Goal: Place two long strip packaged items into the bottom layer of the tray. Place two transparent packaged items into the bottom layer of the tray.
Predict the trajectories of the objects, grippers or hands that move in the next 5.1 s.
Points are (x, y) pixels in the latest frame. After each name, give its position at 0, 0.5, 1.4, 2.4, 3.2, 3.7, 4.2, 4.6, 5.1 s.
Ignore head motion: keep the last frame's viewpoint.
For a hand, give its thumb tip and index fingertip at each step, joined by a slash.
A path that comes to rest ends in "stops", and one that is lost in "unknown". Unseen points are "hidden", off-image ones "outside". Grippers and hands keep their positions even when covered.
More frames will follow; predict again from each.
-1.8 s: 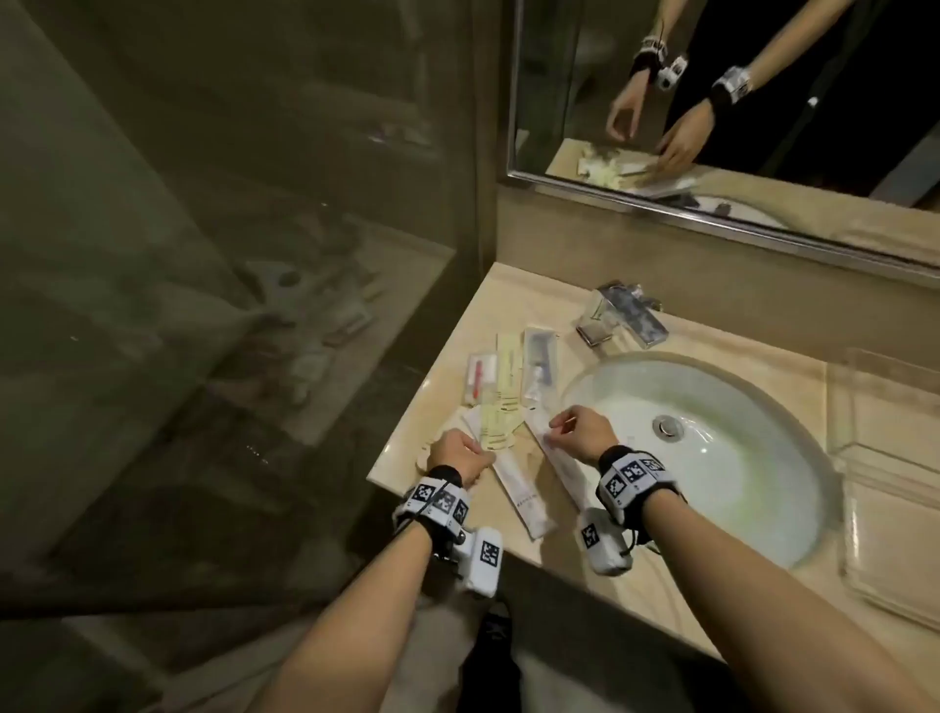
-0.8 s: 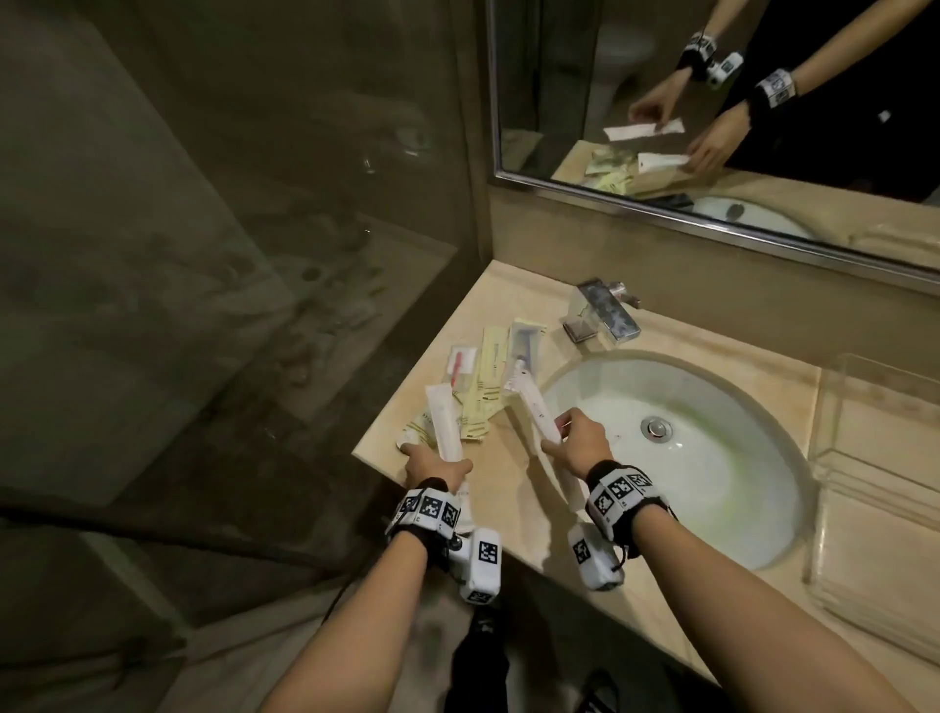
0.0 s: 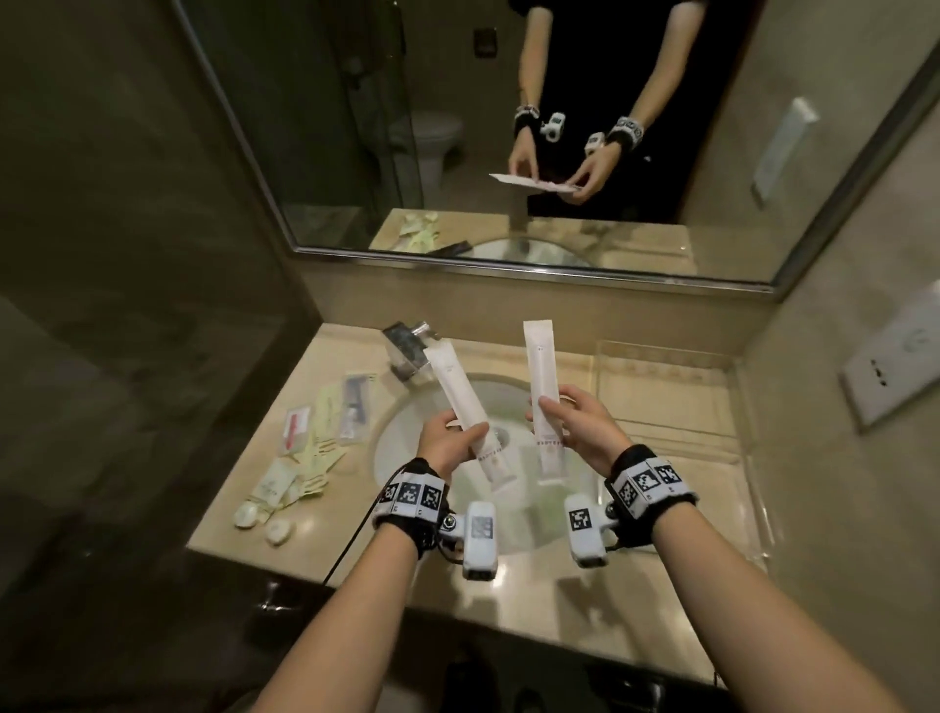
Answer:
long white strip packet: (470, 413) (565, 398) (614, 433) (679, 510) (689, 514) (688, 504) stops
long white strip packet: (545, 397) (662, 425) (667, 516) hidden hidden hidden hidden hidden hidden
left hand: (485, 428)/(476, 419) (574, 405)/(562, 397) (610, 435)/(606, 438) (628, 509)/(639, 494) (627, 515)/(640, 497) (543, 462)/(546, 455) (375, 476)/(378, 470) (288, 466)/(296, 461) (299, 433)/(274, 428)
right hand: (543, 401)/(541, 396) (658, 428)/(659, 419) (686, 500)/(675, 494) (716, 522)/(705, 507) (733, 529)/(718, 511) (586, 437)/(586, 430) (424, 436)/(424, 433) (354, 426)/(357, 424) (339, 421)/(365, 404)

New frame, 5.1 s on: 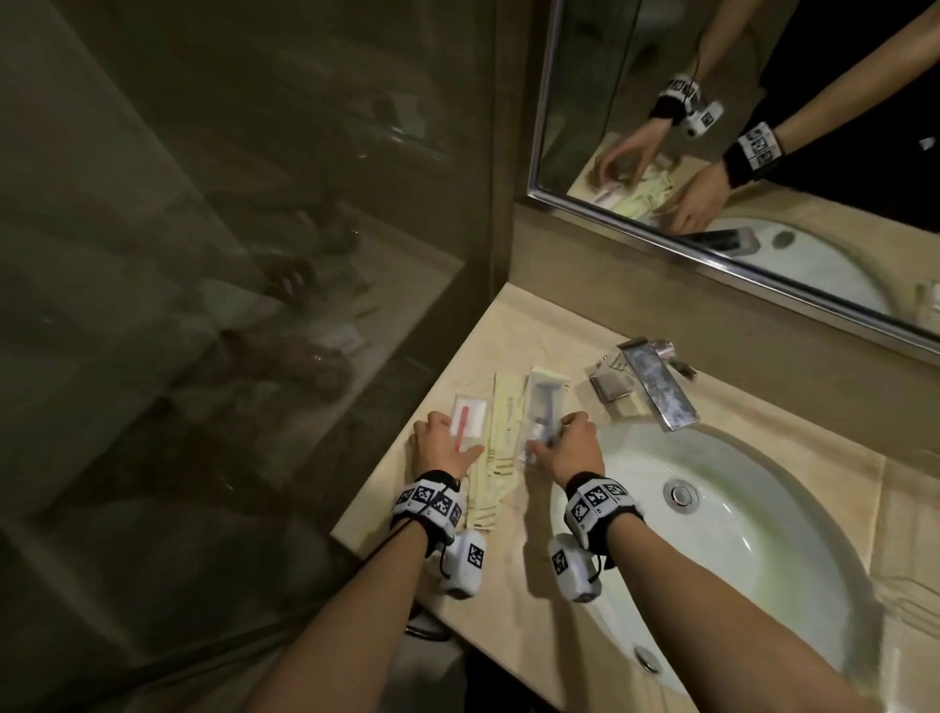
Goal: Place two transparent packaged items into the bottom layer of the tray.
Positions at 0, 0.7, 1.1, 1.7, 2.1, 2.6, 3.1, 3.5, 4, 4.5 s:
clear packet with red nail file: (467, 420) (473, 410) (476, 404) (760, 408) outside outside outside outside outside outside
clear packet with razor: (543, 415) (537, 419) (566, 390) (879, 461) outside outside outside outside stops
left hand: (482, 449)/(450, 427) (475, 432)/(459, 419) (491, 396)/(476, 422) (789, 403)/(739, 427) outside outside outside outside outside outside
right hand: (529, 446)/(562, 429) (535, 435)/(554, 432) (575, 406)/(583, 400) (936, 502)/(932, 486) outside outside outside outside outside outside

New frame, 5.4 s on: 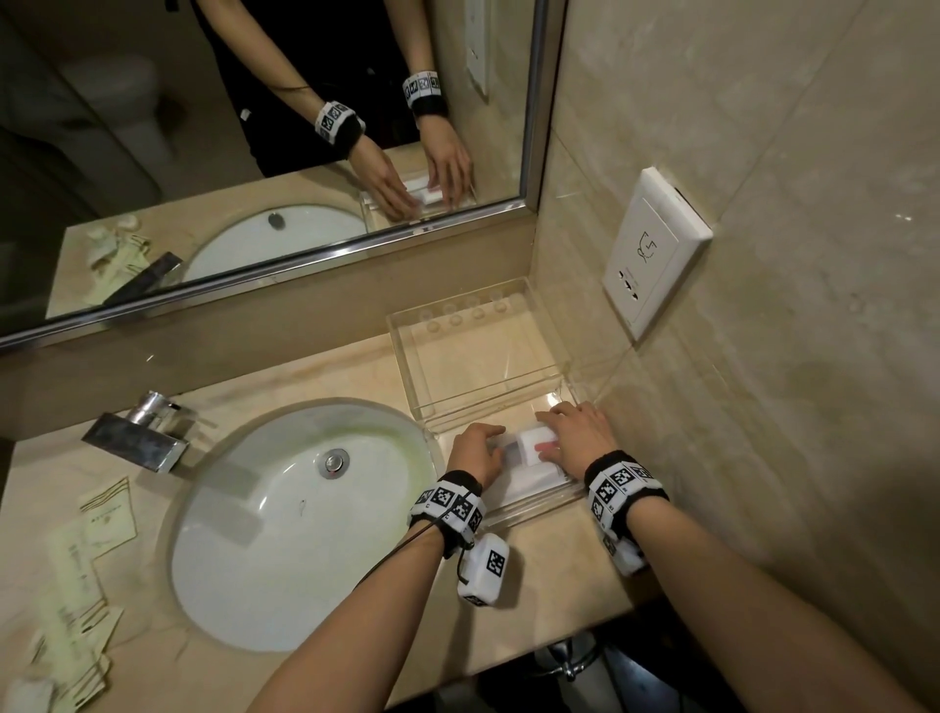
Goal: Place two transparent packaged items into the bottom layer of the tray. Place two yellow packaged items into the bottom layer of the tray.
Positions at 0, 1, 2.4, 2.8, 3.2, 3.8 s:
long yellow packet: (72, 573) (72, 573) (52, 577) (37, 539) (43, 479) (374, 382)
long yellow packet: (63, 647) (63, 647) (47, 633) (12, 621) (55, 550) (322, 430)
left hand: (499, 448)/(501, 429) (223, 515)/(234, 504) (47, 637)/(34, 647) (0, 624)/outside (30, 558)/(26, 541) (311, 409)/(323, 410)
right hand: (540, 444)/(538, 406) (269, 474)/(273, 465) (56, 609)/(72, 595) (34, 575)/(55, 554) (36, 496)/(45, 482) (397, 400)/(398, 381)

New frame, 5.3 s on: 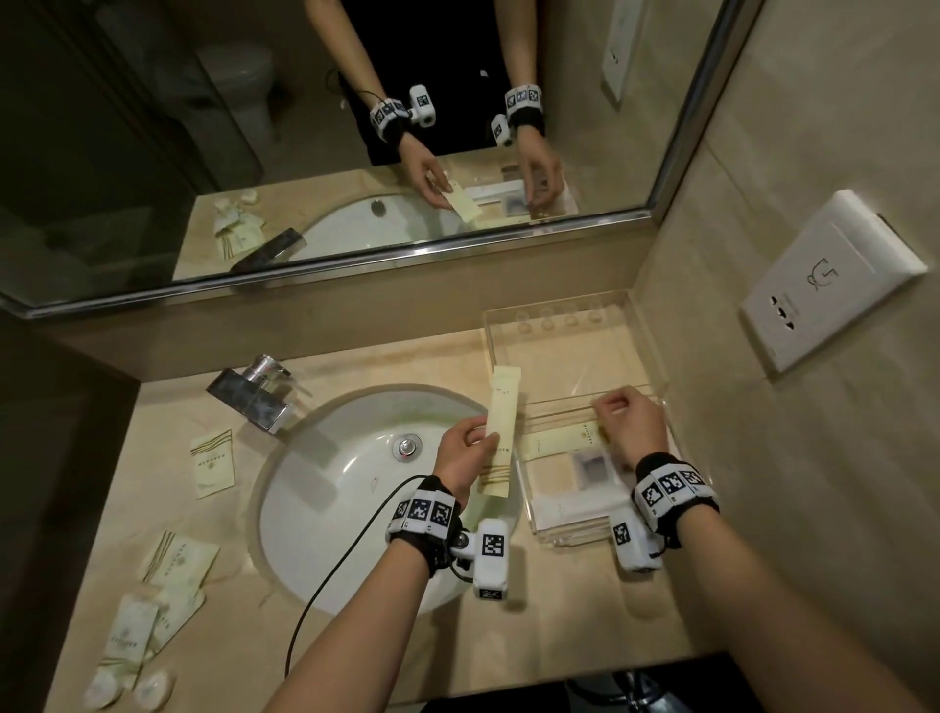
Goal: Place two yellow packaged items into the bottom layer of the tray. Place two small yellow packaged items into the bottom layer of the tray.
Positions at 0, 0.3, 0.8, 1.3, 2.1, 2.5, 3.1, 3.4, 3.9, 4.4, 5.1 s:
long yellow packet: (501, 431) (540, 417) (576, 397) (575, 432) (569, 434) stops
small yellow sachet: (181, 562) (181, 562) (181, 562) (181, 562) (181, 562) (181, 562) (181, 562) (181, 562) (181, 562) (175, 558) (187, 484)
small yellow sachet: (129, 631) (129, 631) (129, 631) (129, 631) (129, 631) (129, 631) (129, 631) (129, 631) (129, 631) (127, 618) (115, 568)
left hand: (495, 440)/(493, 422) (536, 427)/(535, 411) (535, 423)/(520, 419) (530, 452)/(545, 448) (521, 469)/(538, 450) (509, 463)/(530, 443) (354, 523)/(367, 512) (243, 601)/(256, 590) (113, 666)/(127, 644) (135, 645)/(97, 620) (105, 574)/(89, 565)
right hand: (593, 403)/(603, 404) (549, 403)/(554, 399) (614, 402)/(614, 403) (604, 427)/(633, 419) (603, 433)/(621, 421) (619, 421)/(632, 414) (430, 435)/(431, 432) (312, 502)/(314, 497) (178, 568)/(194, 554) (156, 593)/(186, 540) (176, 515)/(199, 490)

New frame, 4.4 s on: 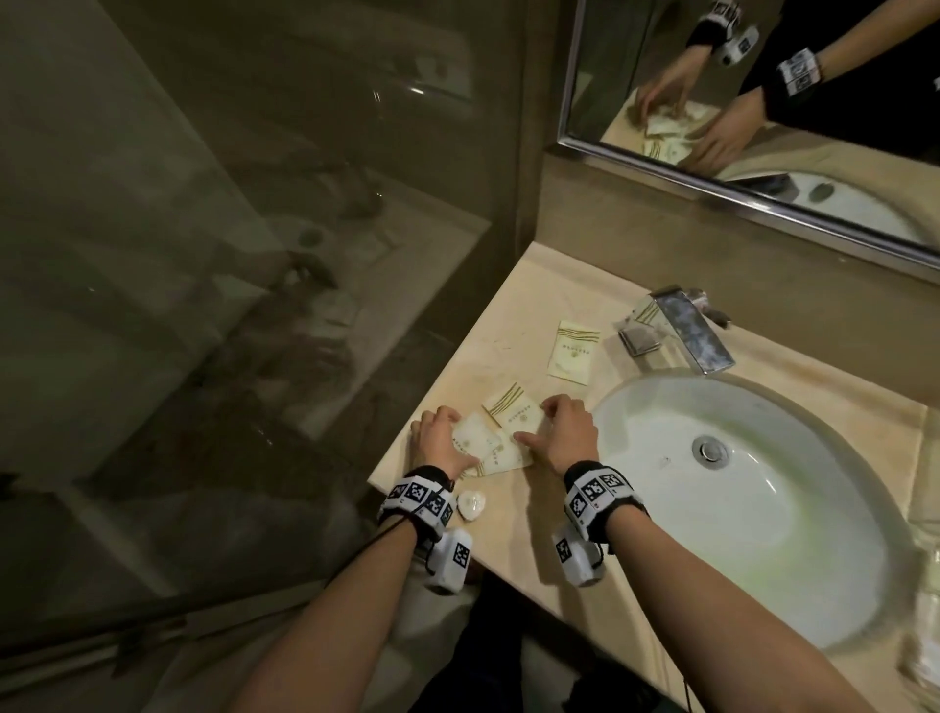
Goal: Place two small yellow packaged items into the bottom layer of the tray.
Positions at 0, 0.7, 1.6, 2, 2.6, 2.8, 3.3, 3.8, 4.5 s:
small yellow sachet: (515, 412) (596, 370) outside outside outside outside outside outside hidden
small yellow sachet: (474, 435) (509, 398) outside outside outside outside outside outside outside
left hand: (481, 464)/(459, 421) (512, 401)/(498, 383) outside outside outside outside outside outside outside
right hand: (513, 436)/(544, 409) (596, 397)/(611, 385) outside outside outside outside outside outside outside

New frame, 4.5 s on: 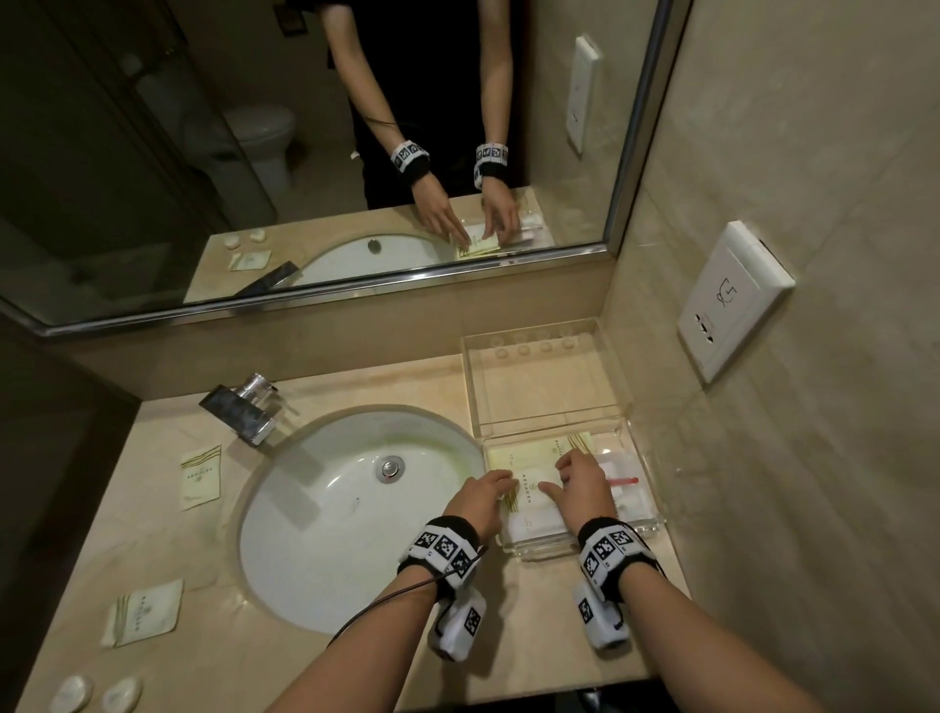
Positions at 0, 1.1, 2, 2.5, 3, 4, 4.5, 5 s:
small yellow sachet: (144, 613) (144, 613) (138, 610) (133, 594) (161, 512) (434, 474) (427, 493) (453, 481)
small yellow sachet: (200, 478) (200, 478) (196, 476) (215, 490) (215, 439) (537, 459) (520, 459) (521, 461)
left hand: (491, 503)/(516, 478) (267, 508)/(282, 505) (129, 626)/(125, 579) (132, 605)/(116, 594) (155, 516)/(147, 510) (437, 480)/(427, 462) (432, 496)/(423, 482) (444, 491)/(440, 472)
right hand: (541, 486)/(560, 471) (324, 458)/(326, 453) (166, 517)/(179, 485) (197, 515)/(211, 471) (207, 456)/(218, 420) (547, 455)/(567, 443) (531, 455)/(549, 454) (538, 438)/(561, 440)

